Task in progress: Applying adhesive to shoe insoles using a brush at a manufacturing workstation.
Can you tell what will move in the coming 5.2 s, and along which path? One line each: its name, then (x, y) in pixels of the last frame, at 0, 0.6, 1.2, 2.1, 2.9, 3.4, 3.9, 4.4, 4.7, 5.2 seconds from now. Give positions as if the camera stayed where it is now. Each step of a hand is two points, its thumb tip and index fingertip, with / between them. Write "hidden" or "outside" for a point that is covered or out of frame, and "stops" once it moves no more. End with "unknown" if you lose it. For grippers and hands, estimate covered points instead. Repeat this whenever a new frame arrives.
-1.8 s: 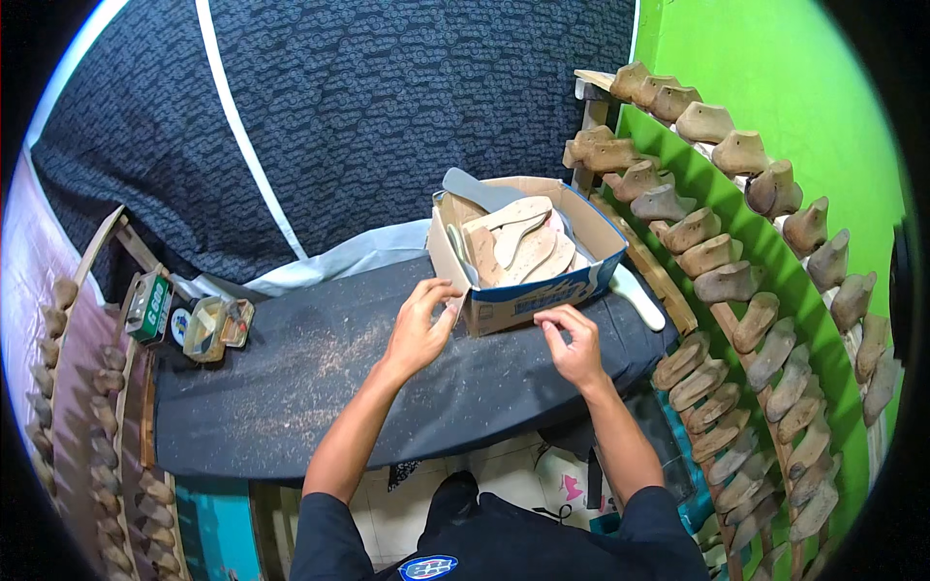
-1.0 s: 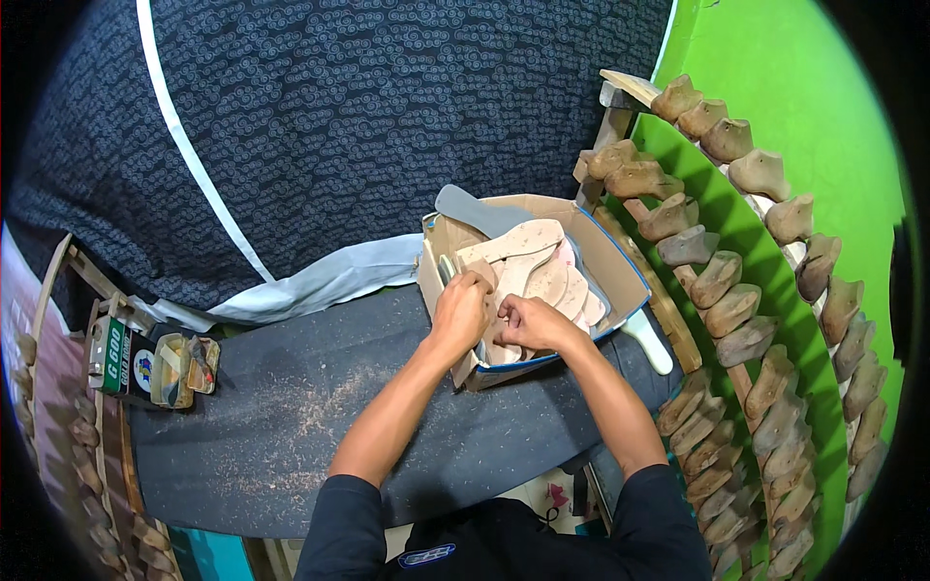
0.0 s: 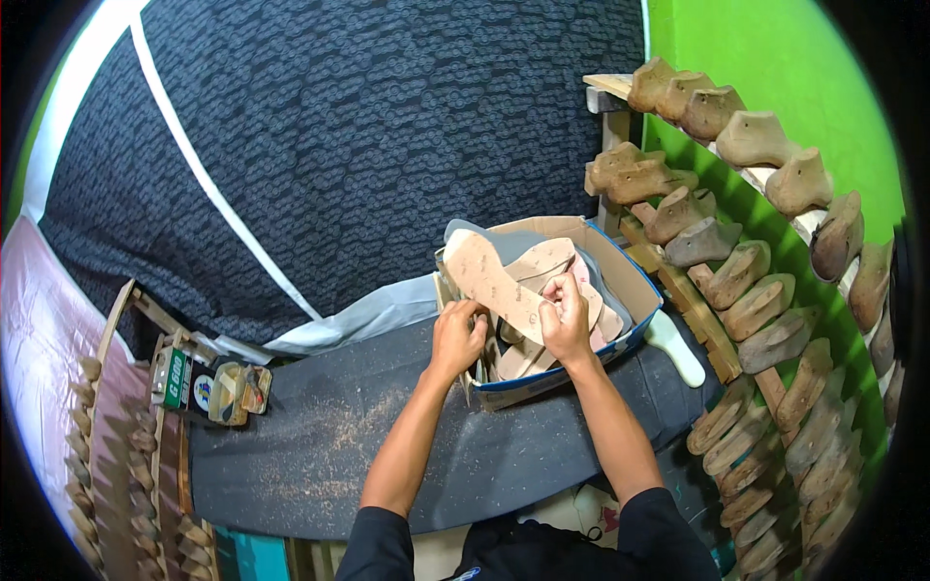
tan speckled insole: (497, 288) (354, 369) (248, 424) (233, 444) (251, 444) (252, 450) (250, 451) (254, 450) (254, 450) (260, 455)
red-handled glue brush: (257, 386) (257, 386) (256, 386) (254, 386) (247, 388) (250, 388) (267, 373) (264, 374) (235, 405) (220, 419)
left hand: (477, 321)/(482, 309) (363, 365)/(361, 340) (240, 421)/(242, 399) (230, 439)/(235, 421) (250, 441)/(256, 425) (239, 441)/(258, 428) (228, 443)/(253, 425) (231, 440)/(255, 423) (230, 440)/(256, 423) (239, 442)/(265, 429)
right hand: (548, 300)/(549, 288) (432, 373)/(415, 343) (289, 450)/(291, 435) (289, 389)/(265, 384) (264, 381)/(260, 376) (266, 384)/(260, 379) (277, 365)/(277, 359) (280, 362)/(281, 355) (251, 393)/(250, 386) (238, 410)/(238, 407)

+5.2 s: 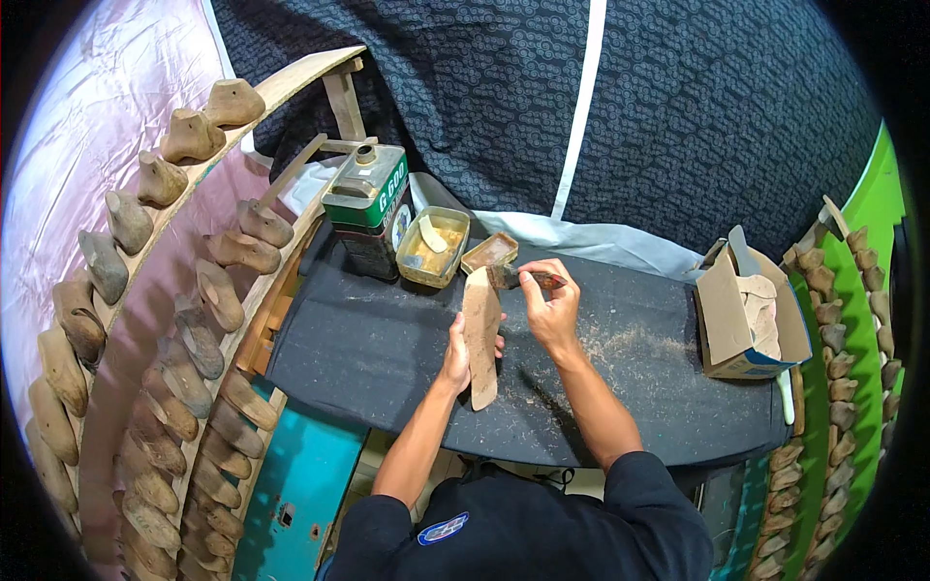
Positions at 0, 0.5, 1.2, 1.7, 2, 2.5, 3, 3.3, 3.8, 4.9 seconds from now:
tan speckled insole: (481, 337) (486, 342) (504, 349) (508, 356) (517, 358) (518, 360) (510, 365) (517, 361) (512, 361) (505, 359)
red-handled glue brush: (527, 277) (552, 280) (583, 283) (545, 334) (572, 310) (577, 313) (545, 381) (561, 349) (588, 331) (557, 362)
left hand: (456, 310)/(494, 307) (460, 316)/(500, 313) (481, 319)/(522, 321) (482, 323)/(523, 328) (497, 326)/(533, 331) (496, 322)/(537, 327) (485, 319)/(528, 327) (495, 315)/(540, 323) (497, 316)/(540, 327) (479, 314)/(527, 320)
right hand: (526, 274)/(525, 270) (557, 269)/(554, 273) (581, 275)/(576, 278) (546, 328)/(544, 329) (568, 306)/(568, 305) (571, 323)/(574, 317) (541, 385)/(541, 379) (553, 357)/(555, 351) (579, 340)/(580, 336) (552, 367)/(554, 363)

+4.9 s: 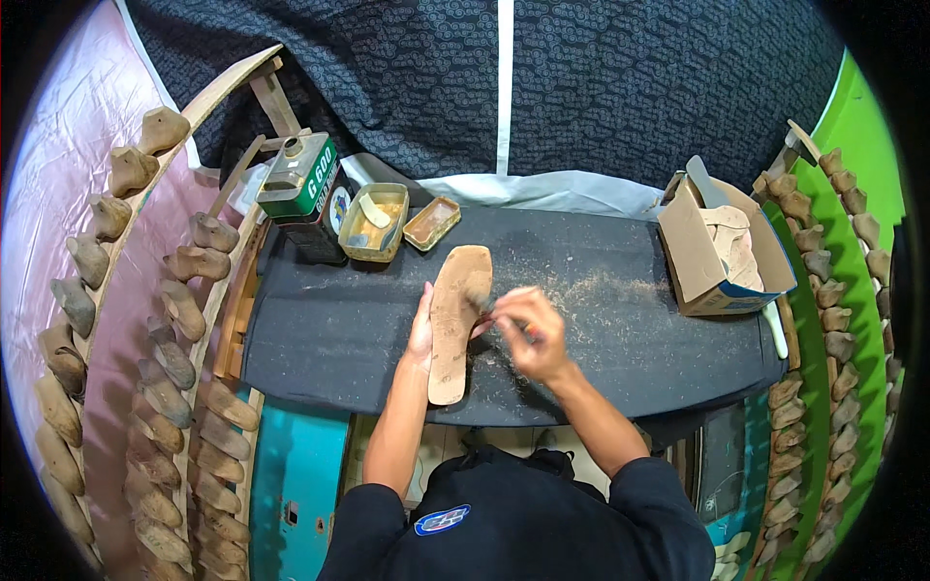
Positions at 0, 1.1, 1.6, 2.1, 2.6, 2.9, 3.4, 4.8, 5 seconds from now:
tan speckled insole: (456, 322) (578, 306) (610, 314) (616, 311) (611, 306) (587, 305) (579, 311) (572, 314) (572, 317)
red-handled glue brush: (501, 318) (631, 337) (667, 365) (672, 374) (671, 371) (654, 394) (651, 403) (649, 389) (642, 364)
left hand: (421, 281)/(473, 280) (552, 311)/(581, 301) (591, 322)/(607, 302) (599, 318)/(607, 294) (593, 316)/(605, 295) (568, 319)/(580, 294) (561, 327)/(569, 299) (556, 340)/(563, 308) (553, 340)/(559, 308)
right hand: (498, 323)/(498, 319) (628, 331)/(625, 330) (659, 355)/(656, 357) (666, 361)/(663, 363) (665, 361)/(661, 362) (650, 383)/(649, 387) (642, 394)/(645, 395) (639, 382)/(639, 384) (631, 357)/(634, 357)

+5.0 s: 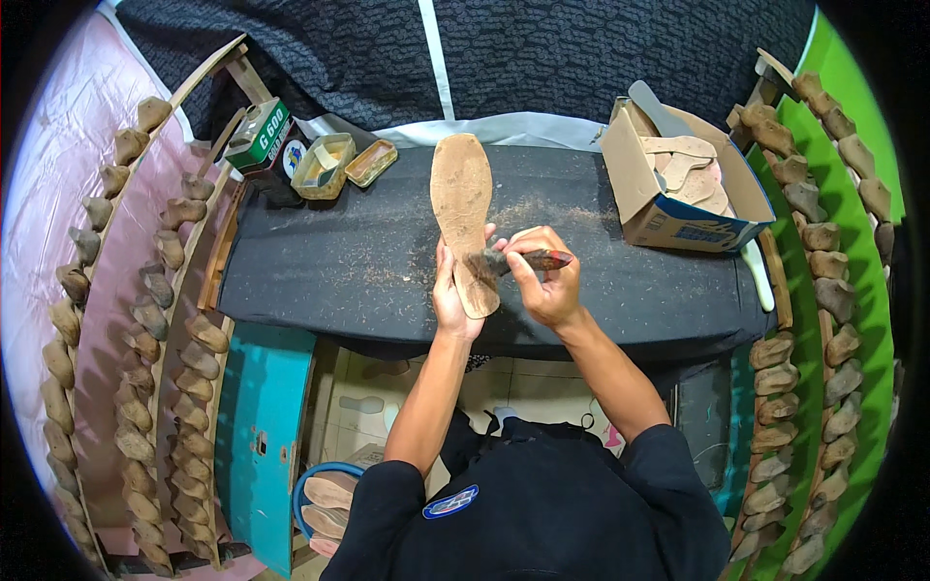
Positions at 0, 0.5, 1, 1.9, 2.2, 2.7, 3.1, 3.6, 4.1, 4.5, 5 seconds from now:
tan speckled insole: (464, 225) (402, 240) (332, 235) (335, 223) (326, 241) (347, 322) (371, 431) (373, 495) (352, 520) (354, 535) (352, 541)
red-handled glue brush: (516, 261) (473, 265) (417, 164) (371, 159) stops
left hand: (441, 246)/(452, 218) (389, 261)/(398, 237) (322, 253)/(329, 232) (322, 237)/(335, 221) (313, 257)/(324, 238) (346, 339)/(345, 329) (361, 437)/(352, 435) (366, 504)/(359, 504) (347, 526)/(344, 524) (353, 539)/(349, 537) (350, 539)/(343, 541)
right hand: (510, 258)/(512, 256) (474, 262)/(475, 261) (421, 161)/(419, 163) (390, 187)/(375, 165) (356, 208)/(353, 183) (346, 298)/(335, 265) (360, 414)/(336, 394) (374, 484)/(364, 475) (367, 512)/(359, 504) (379, 533)/(358, 519) (376, 539)/(354, 525)

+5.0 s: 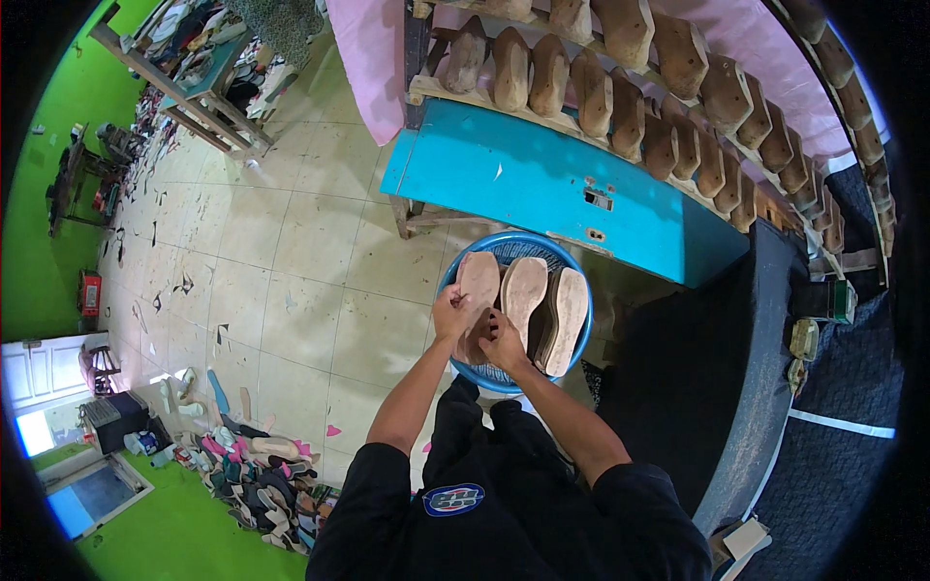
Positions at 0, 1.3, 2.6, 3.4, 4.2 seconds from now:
cream insole with dark marks and gray back: hidden hidden (745, 552) (737, 552) (776, 491)
left hand: (470, 299)/(463, 286) (481, 274)/(468, 250) (727, 548)/(733, 551) (725, 544)/(731, 550) (778, 494)/(771, 497)
right hand: (480, 340)/(492, 307) (594, 398)/(600, 380) (719, 573)/(722, 571) (726, 563)/(723, 562) (740, 521)/(748, 524)

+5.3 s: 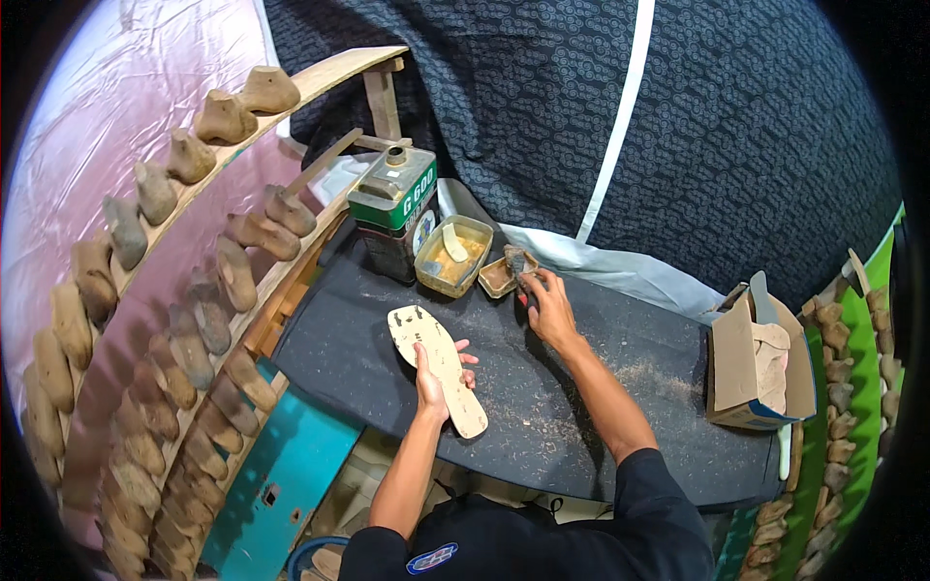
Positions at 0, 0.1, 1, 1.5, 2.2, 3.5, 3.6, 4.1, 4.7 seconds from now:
red-handled glue brush: (522, 272) (520, 269) (535, 277) (533, 272) (546, 290) (506, 396) (509, 405) (534, 377) (524, 381)
cream insole with dark marks and gray back: (439, 369) (439, 365) (457, 349) (455, 350) (476, 339) (473, 336) (470, 336) (501, 337) (500, 333)
left hand: (412, 342)/(467, 342) (412, 337)/(468, 339) (444, 318)/(481, 330) (445, 322)/(481, 336) (454, 307)/(498, 314) (442, 301)/(489, 298) (438, 298)/(488, 294) (476, 291)/(531, 295) (481, 279)/(528, 285)
right hand: (535, 303)/(527, 278) (533, 301)/(520, 272) (532, 282)/(532, 272) (527, 274)/(527, 266) (543, 289)/(545, 280) (499, 399)/(500, 393) (501, 410)/(501, 404) (523, 388)/(525, 382) (511, 390)/(511, 384)

